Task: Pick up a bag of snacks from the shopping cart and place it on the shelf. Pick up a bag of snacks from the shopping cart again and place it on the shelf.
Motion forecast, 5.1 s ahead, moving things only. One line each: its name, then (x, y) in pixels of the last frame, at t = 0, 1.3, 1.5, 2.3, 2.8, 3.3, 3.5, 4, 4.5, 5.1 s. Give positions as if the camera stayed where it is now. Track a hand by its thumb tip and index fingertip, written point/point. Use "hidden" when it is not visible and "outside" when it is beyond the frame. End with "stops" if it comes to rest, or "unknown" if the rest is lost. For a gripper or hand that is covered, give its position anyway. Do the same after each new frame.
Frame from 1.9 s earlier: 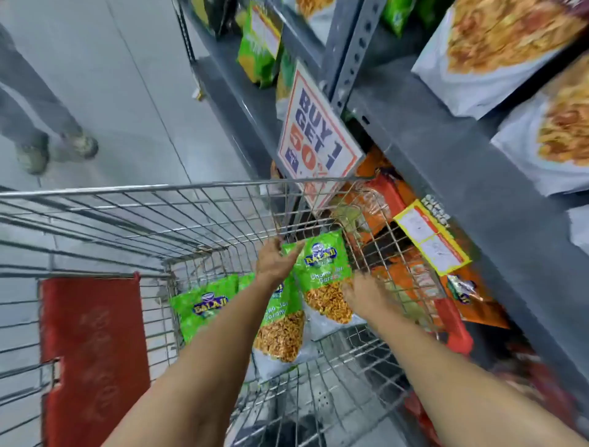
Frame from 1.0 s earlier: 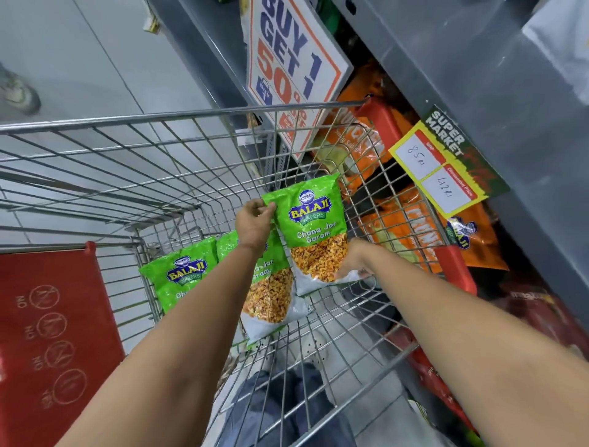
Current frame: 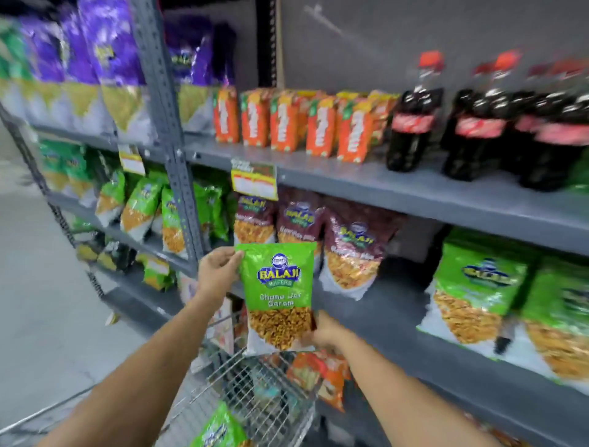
green Balaji snack bag: (278, 298) (462, 306) stops
green Balaji snack bag: (221, 433) (221, 433) (221, 433) (221, 433) (221, 433) outside outside (221, 382) (361, 321) (581, 356)
left hand: (241, 254)/(243, 257) (430, 254)/(428, 254) (411, 262)/(406, 259) (192, 378)/(185, 379) (203, 438)/(192, 434) outside/(187, 446) (195, 436)/(193, 438) (197, 359)/(195, 361) (341, 264)/(346, 258) (562, 292)/(562, 285)
right hand: (296, 346)/(304, 320) (464, 348)/(490, 362) (445, 332)/(464, 346) (228, 364)/(242, 363) outside/(251, 431) outside outside (253, 418)/(263, 401) (380, 380)/(381, 363) outside

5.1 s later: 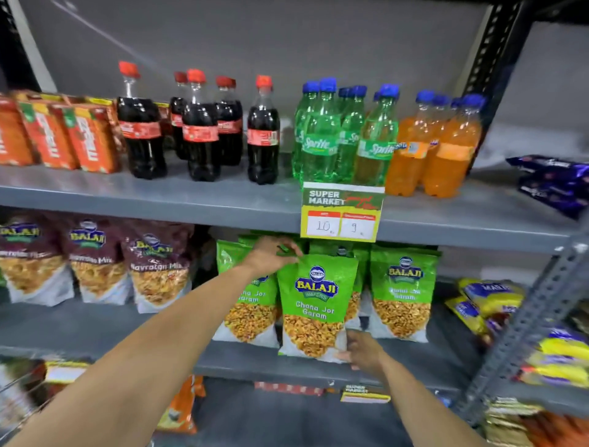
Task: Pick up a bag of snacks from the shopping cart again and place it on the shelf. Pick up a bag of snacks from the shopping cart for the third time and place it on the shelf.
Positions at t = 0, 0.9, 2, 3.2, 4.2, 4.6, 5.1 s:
green Balaji snack bag: outside outside outside outside (239, 334) (367, 309) (375, 311)
left hand: (298, 261)/(300, 255) (243, 269)/(242, 263) outside outside (232, 397)/(225, 370) (358, 355)/(329, 325) (371, 345)/(338, 332)
right hand: (337, 359)/(341, 349) (278, 326)/(283, 309) outside outside (264, 269)/(269, 261) (391, 260)/(396, 256) (393, 265)/(400, 262)

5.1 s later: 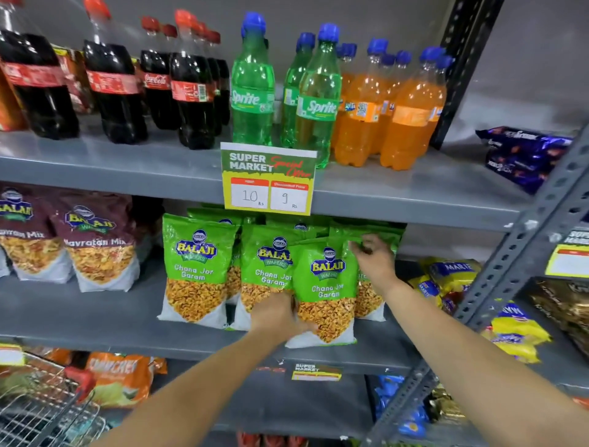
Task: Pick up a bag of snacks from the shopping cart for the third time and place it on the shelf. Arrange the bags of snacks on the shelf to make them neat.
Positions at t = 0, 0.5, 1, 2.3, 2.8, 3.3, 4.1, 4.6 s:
green Balaji snack bag: (268, 275) (268, 275) (268, 275) (268, 275) (268, 275) (268, 275) (286, 275) (290, 276)
green Balaji snack bag: (325, 290) (325, 289) (337, 288) (362, 286) (359, 284) stops
left hand: (320, 325)/(289, 311) (319, 236)/(310, 235) (325, 239)/(324, 237) (339, 330)/(344, 327) (357, 347)/(366, 345) (304, 331)/(321, 305) (269, 320)/(277, 289) (269, 338)/(303, 327)
right hand: (349, 242)/(358, 240) (301, 328)/(357, 298) (308, 324)/(369, 307) (400, 266)/(402, 270) (399, 244)/(398, 243) (354, 224)/(359, 226) (313, 230)/(313, 229) (305, 227)/(311, 223)

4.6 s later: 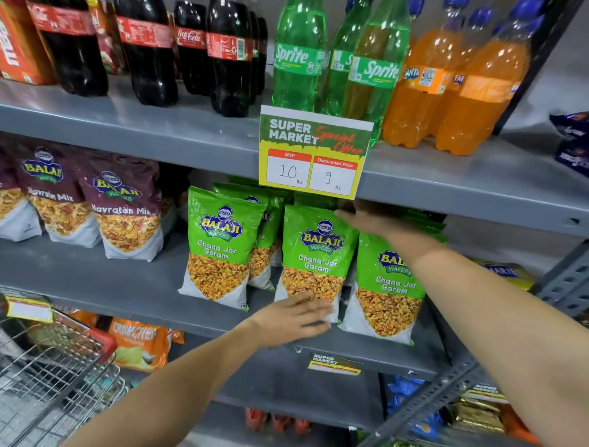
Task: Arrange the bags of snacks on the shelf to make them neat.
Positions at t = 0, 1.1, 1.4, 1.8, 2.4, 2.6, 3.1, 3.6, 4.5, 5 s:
green Balaji snack bag: (219, 247) (219, 247) (219, 247) (224, 249) (240, 254) stops
left hand: (288, 324)/(324, 317) (253, 223)/(255, 215) (259, 202)/(255, 198) (270, 206)/(268, 205) (283, 200)/(280, 198) (261, 196)/(260, 194) (212, 200)/(211, 204) (269, 319)/(265, 295) (310, 310)/(284, 271) (304, 310)/(287, 276)
right hand: (336, 212)/(342, 209) (244, 300)/(256, 289) (243, 310)/(255, 306) (239, 307)/(245, 314) (269, 311)/(267, 319) (264, 315)/(269, 316) (234, 339)/(232, 305) (317, 213)/(330, 212) (317, 231)/(323, 222) (345, 237)/(349, 225)

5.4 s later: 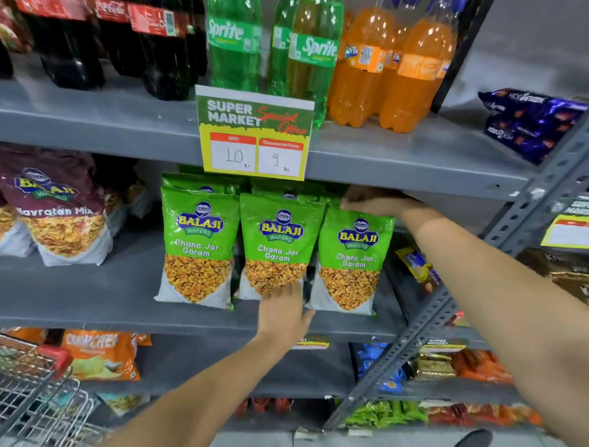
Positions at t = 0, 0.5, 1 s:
left hand: (312, 307)/(295, 291) (328, 303)/(311, 300) (324, 304)/(310, 299)
right hand: (340, 208)/(344, 210) (343, 205)/(346, 203) (393, 217)/(384, 208)

